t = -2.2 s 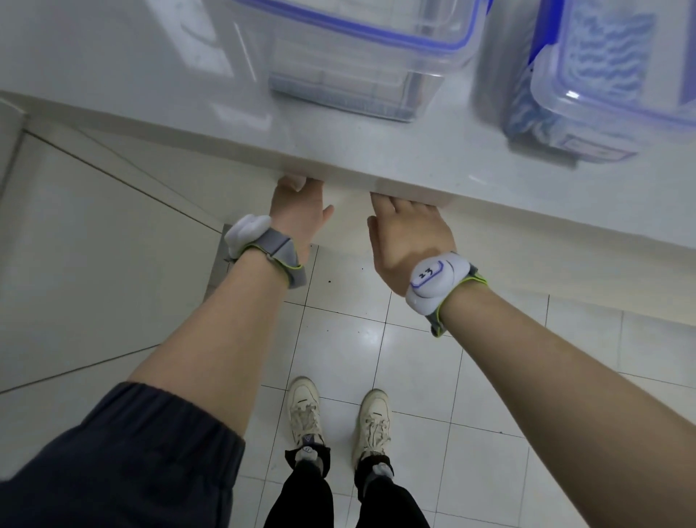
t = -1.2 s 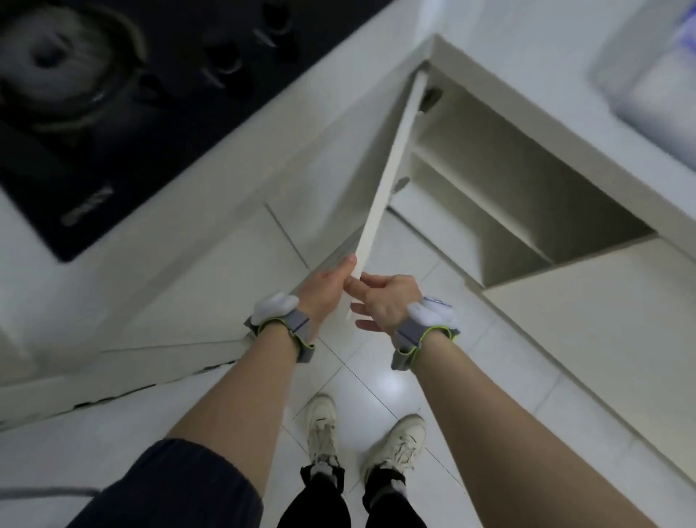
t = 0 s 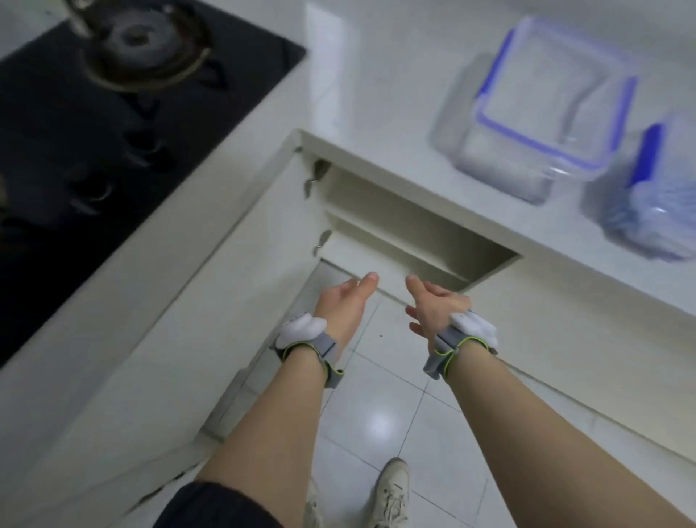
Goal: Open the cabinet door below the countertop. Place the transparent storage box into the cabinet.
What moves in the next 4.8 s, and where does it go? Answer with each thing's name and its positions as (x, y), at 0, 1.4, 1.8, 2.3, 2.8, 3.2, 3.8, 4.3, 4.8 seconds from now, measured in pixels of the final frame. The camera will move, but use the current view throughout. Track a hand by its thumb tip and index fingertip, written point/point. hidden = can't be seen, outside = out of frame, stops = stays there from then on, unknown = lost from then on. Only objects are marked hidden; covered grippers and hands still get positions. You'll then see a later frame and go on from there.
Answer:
white cabinet door: (587, 337) (674, 441) outside outside outside (605, 420) stops
large transparent storage box: (544, 114) (544, 114) (544, 114) (544, 114) (544, 114) (544, 114) (534, 100) (509, 137) (423, 274)
left hand: (381, 272)/(375, 283) (549, 424)/(537, 422) outside outside outside (642, 69)/(573, 77) (494, 91)/(468, 98) (455, 139)/(456, 133) (352, 293)/(341, 262)
right hand: (408, 273)/(415, 283) (566, 413)/(548, 416) outside outside outside outside (575, 133)/(584, 156) (560, 174)/(545, 190) (475, 328)/(484, 310)

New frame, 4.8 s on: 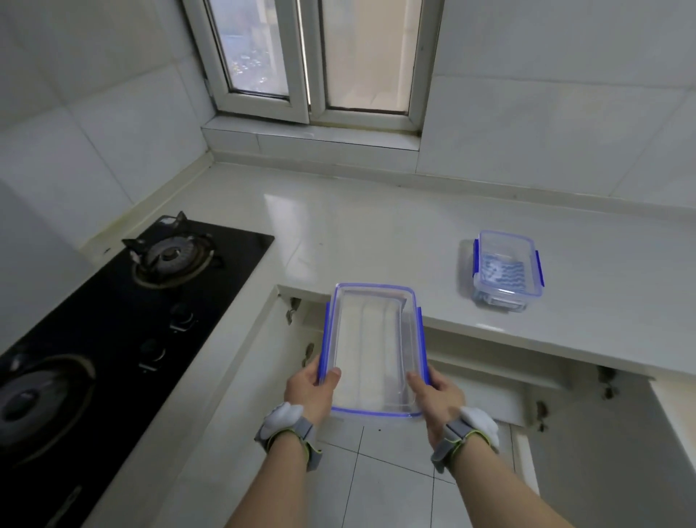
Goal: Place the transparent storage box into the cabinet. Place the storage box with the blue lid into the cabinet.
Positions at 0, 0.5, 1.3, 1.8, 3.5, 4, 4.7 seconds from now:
large transparent storage box: (373, 351) (331, 382) (344, 334) (346, 305) hidden hidden hidden
left hand: (336, 371)/(327, 355) (291, 401)/(284, 385) (318, 333)/(321, 331) (324, 298)/(325, 303) (319, 304)/(316, 316) (340, 249)/(331, 289) (492, 258)/(469, 257)
right hand: (409, 375)/(416, 365) (358, 406)/(373, 397) (359, 343)/(370, 344) (357, 307)/(365, 308) (361, 307)/(368, 321) (400, 262)/(395, 304) (556, 258)/(562, 272)

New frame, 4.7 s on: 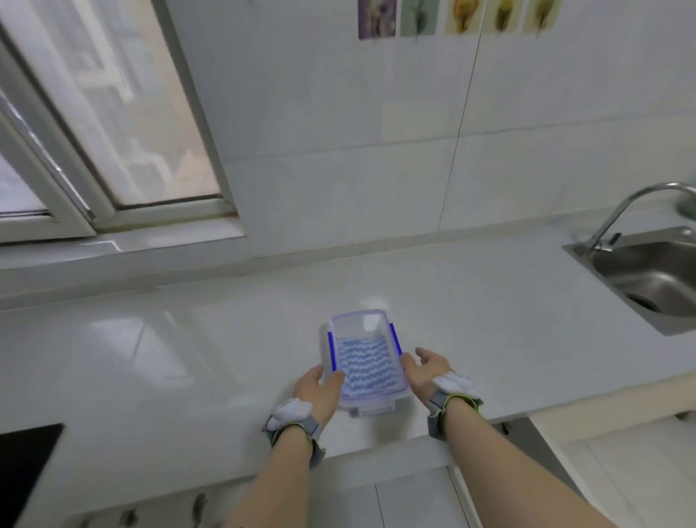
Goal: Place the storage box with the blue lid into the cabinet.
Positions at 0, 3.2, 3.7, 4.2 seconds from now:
small blue-lidded box with striped cloth: (367, 361) hidden hidden (264, 436)

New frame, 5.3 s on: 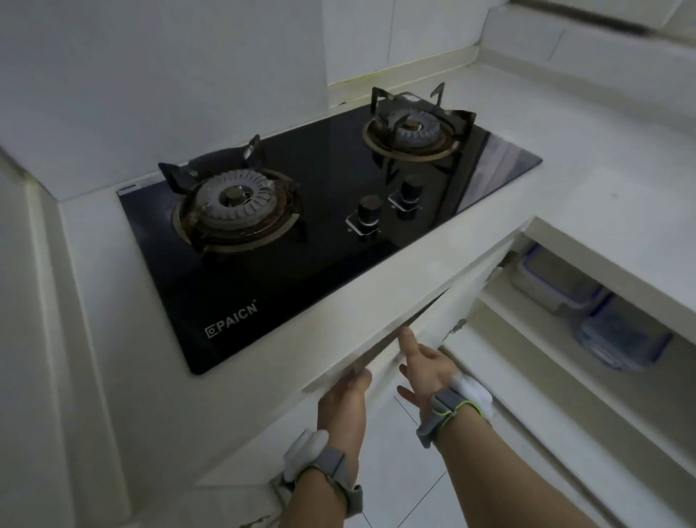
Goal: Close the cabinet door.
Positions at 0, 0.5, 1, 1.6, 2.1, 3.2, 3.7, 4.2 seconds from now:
white cabinet door: (419, 323) (500, 366) (498, 331) (540, 349) stops
left hand: (368, 370)/(370, 371) (662, 488)/(668, 485) outside outside unknown
right hand: (407, 319)/(409, 343) (650, 439)/(608, 455) outside outside unknown

